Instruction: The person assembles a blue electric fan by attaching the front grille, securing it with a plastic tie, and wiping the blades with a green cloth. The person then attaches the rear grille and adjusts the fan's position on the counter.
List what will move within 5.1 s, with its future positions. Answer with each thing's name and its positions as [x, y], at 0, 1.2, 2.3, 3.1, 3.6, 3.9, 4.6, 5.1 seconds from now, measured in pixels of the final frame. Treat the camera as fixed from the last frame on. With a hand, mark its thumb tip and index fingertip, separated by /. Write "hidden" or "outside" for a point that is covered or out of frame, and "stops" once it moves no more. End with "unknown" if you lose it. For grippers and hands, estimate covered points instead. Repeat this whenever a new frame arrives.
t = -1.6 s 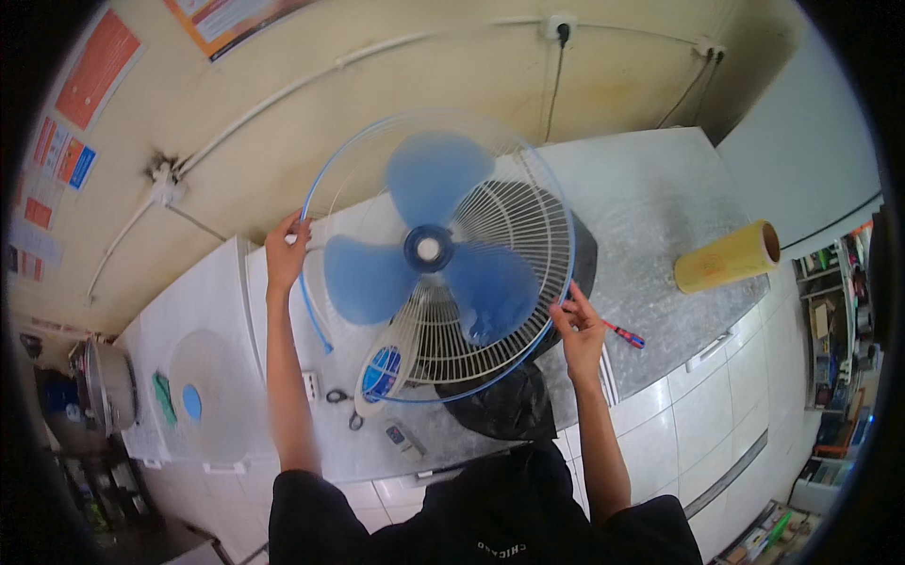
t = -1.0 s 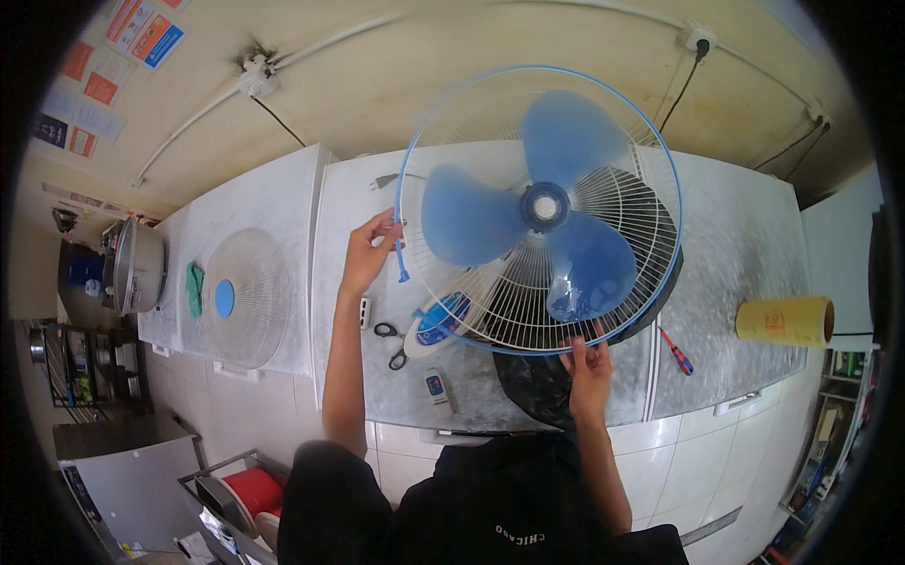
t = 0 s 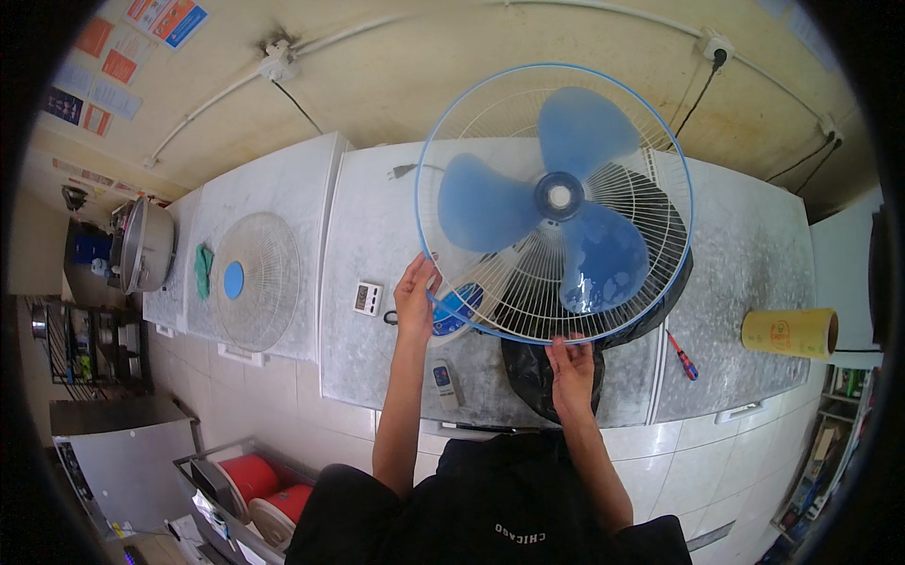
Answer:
blue plastic fan rim ring: [693, 226] [702, 229] [684, 253] [693, 254] stops
small metal screw: hidden hidden [719, 352] [485, 354] [468, 344] [463, 344] stops
left hand: [427, 265]/[426, 253] [462, 285]/[457, 269] [442, 289]/[433, 271] [433, 288]/[435, 273] [446, 292]/[448, 274] stops
right hand: [559, 343]/[569, 333] [516, 338]/[509, 332] [716, 356]/[721, 348] [493, 365]/[488, 354] [473, 352]/[472, 346] [467, 353]/[465, 346] stops

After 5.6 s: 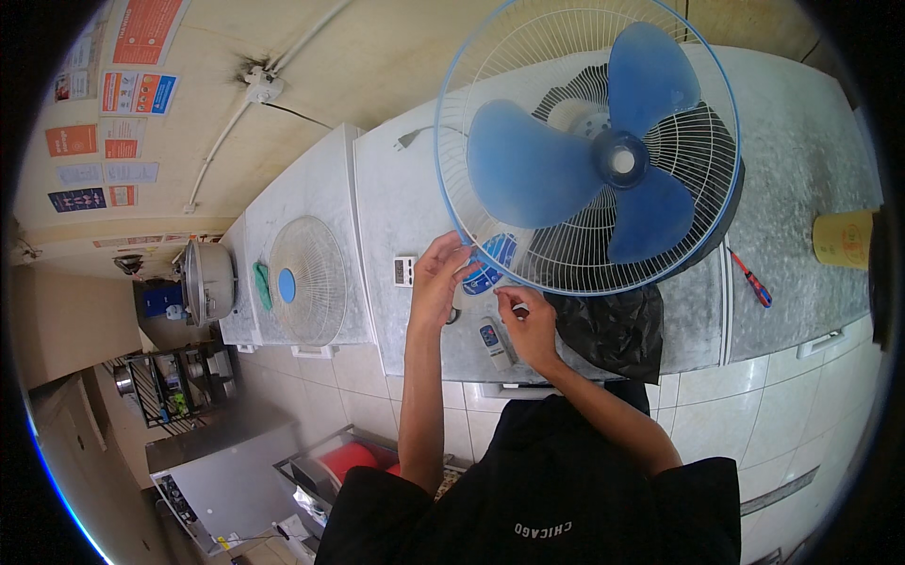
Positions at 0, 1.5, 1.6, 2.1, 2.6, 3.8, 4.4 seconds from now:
blue plastic fan rim ring: [740, 148] [737, 121] [736, 121] [735, 119] [728, 116] [686, 253] [697, 246]
left hand: [464, 250]/[464, 232] [469, 256]/[466, 232] [470, 255]/[467, 233] [473, 254]/[469, 232] [467, 249]/[467, 240] [472, 187]/[482, 189] [537, 286]/[541, 284]
right hand: [501, 300]/[499, 291] [504, 282]/[495, 282] [504, 281]/[496, 281] [494, 278]/[490, 273] [494, 285]/[490, 278] [514, 291]/[517, 281] [750, 191]/[741, 184]

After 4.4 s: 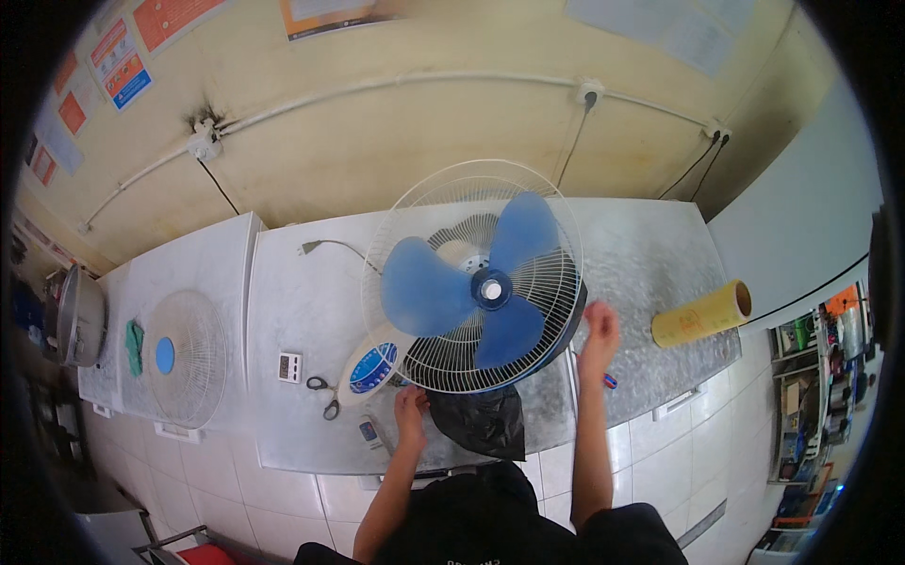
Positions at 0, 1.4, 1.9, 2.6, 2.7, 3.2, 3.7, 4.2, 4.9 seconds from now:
blue plastic fan rim ring: [552, 356] [590, 431] [563, 459] [574, 422] [578, 430] [590, 478] [649, 488] [643, 479] [640, 476]
left hand: [412, 390]/[415, 390] [312, 418]/[307, 392] [275, 424]/[269, 396] [304, 379]/[311, 360] [342, 365]/[353, 355] [627, 287]/[619, 273] [650, 353]/[637, 363] [678, 364]/[652, 369] [682, 371]/[654, 373]
right hand: [596, 309]/[589, 305] [544, 446]/[545, 445] [635, 318]/[638, 312] [580, 305]/[580, 302] [596, 307]/[596, 303] [621, 409]/[618, 410] [712, 366]/[722, 356] [727, 374]/[736, 366] [721, 378]/[730, 370]

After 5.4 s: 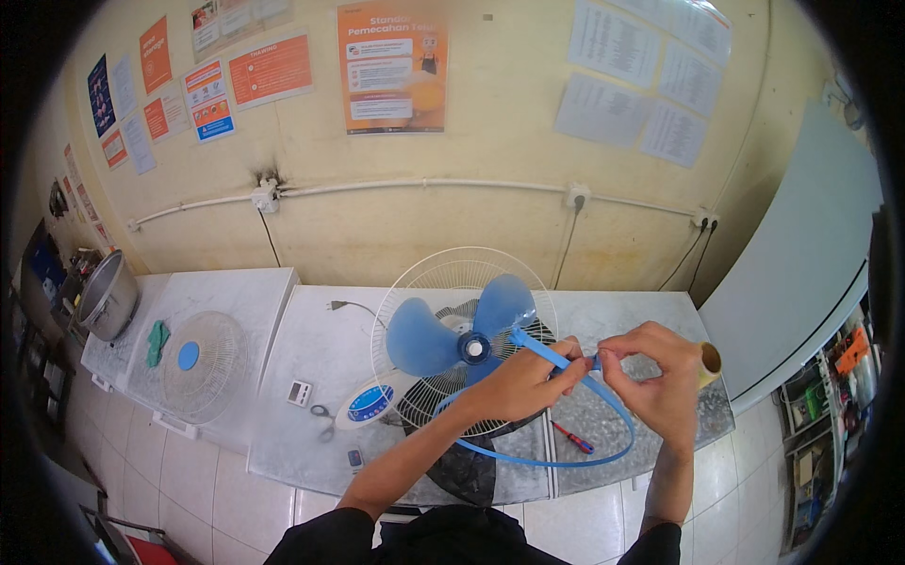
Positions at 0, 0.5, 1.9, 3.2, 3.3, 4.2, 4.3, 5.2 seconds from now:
blue plastic fan rim ring: [566, 463] [564, 456] [528, 445] [522, 448] [525, 450] [515, 435] [514, 432] [498, 420]
small metal screw: [597, 356] hidden hidden [524, 366] [532, 362] [541, 334] [541, 334] hidden
left hand: [585, 365]/[570, 376] [579, 360]/[566, 372] [461, 356]/[474, 335] [489, 367]/[498, 347] [494, 364]/[498, 344] [521, 345]/[528, 329] [519, 348]/[530, 329] [524, 351]/[529, 339]
right hand: [608, 359]/[608, 346] [598, 354]/[599, 343] [550, 394]/[560, 386] [540, 382]/[543, 366] [547, 373]/[550, 359] [550, 340]/[565, 321] [547, 341]/[562, 321] [547, 335]/[570, 303]

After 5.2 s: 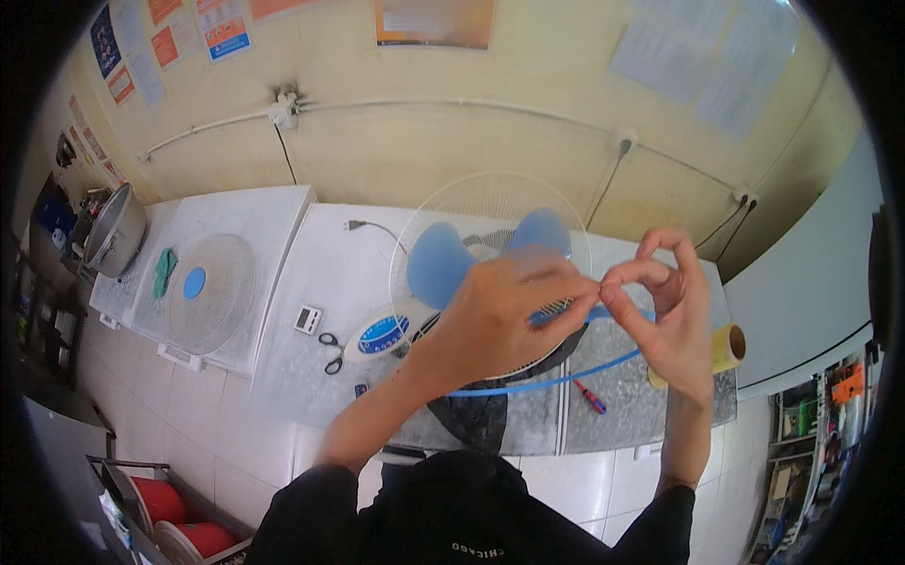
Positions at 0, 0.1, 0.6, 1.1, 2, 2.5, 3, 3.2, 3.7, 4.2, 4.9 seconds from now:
blue plastic fan rim ring: [537, 386] [533, 386] [534, 384] [540, 383] [546, 372] [520, 385] [512, 372] [517, 370] [515, 368] [499, 382] [493, 380]
left hand: [578, 306]/[587, 292] [566, 299]/[570, 288] [560, 293]/[562, 279] [544, 326]/[541, 313] [564, 321]/[566, 297] [432, 178]/[427, 169] [419, 207]/[415, 195] [421, 204]/[416, 189] [420, 209]/[416, 193] [394, 326]/[385, 313] [389, 315]/[379, 305]
right hand: [607, 290]/[638, 256] [603, 288]/[637, 249] [593, 294]/[591, 280] [570, 315]/[566, 324] [611, 303]/[610, 272] [594, 268]/[597, 260] [584, 258]/[586, 250] [585, 257]/[587, 248] [585, 261]/[586, 252] [554, 357]/[561, 351] [550, 357]/[550, 354]

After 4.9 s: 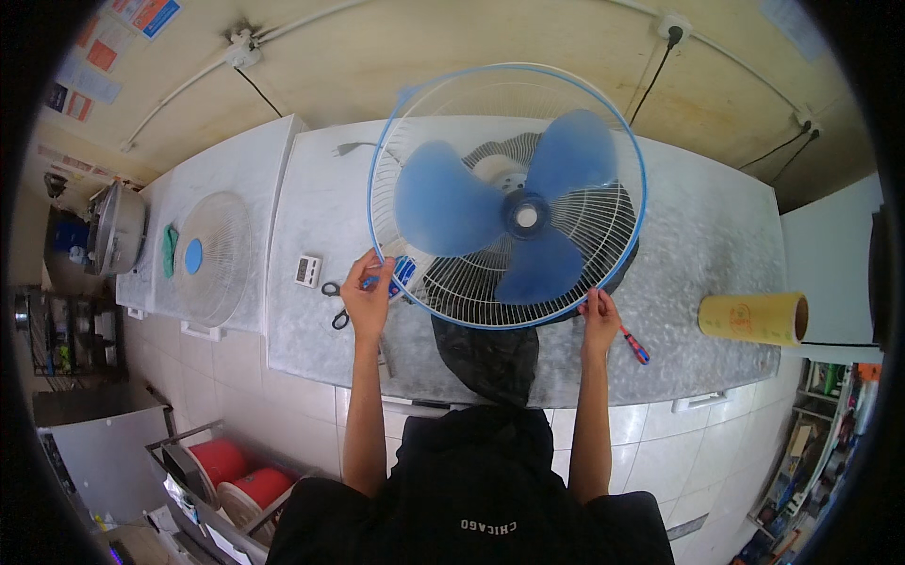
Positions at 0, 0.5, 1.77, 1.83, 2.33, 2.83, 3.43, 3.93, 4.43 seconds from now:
blue plastic fan rim ring: [523, 325] [526, 327] [518, 334] [519, 334] [518, 332] [517, 331] [526, 326] [591, 299] [591, 299]
left hand: [390, 261]/[378, 249] [376, 206]/[368, 188] [468, 89]/[475, 73] [480, 85]/[487, 70] [505, 74]/[506, 67] [510, 72]/[505, 70] [465, 82]/[475, 63] [342, 338]/[336, 327] [398, 338]/[390, 328]
right hand: [591, 293]/[592, 288] [614, 264]/[617, 260] [632, 152]/[631, 143] [630, 149]/[629, 141] [627, 139]/[625, 135] [621, 129]/[624, 129] [629, 150]/[638, 132] [487, 312]/[481, 292] [453, 356]/[444, 336]

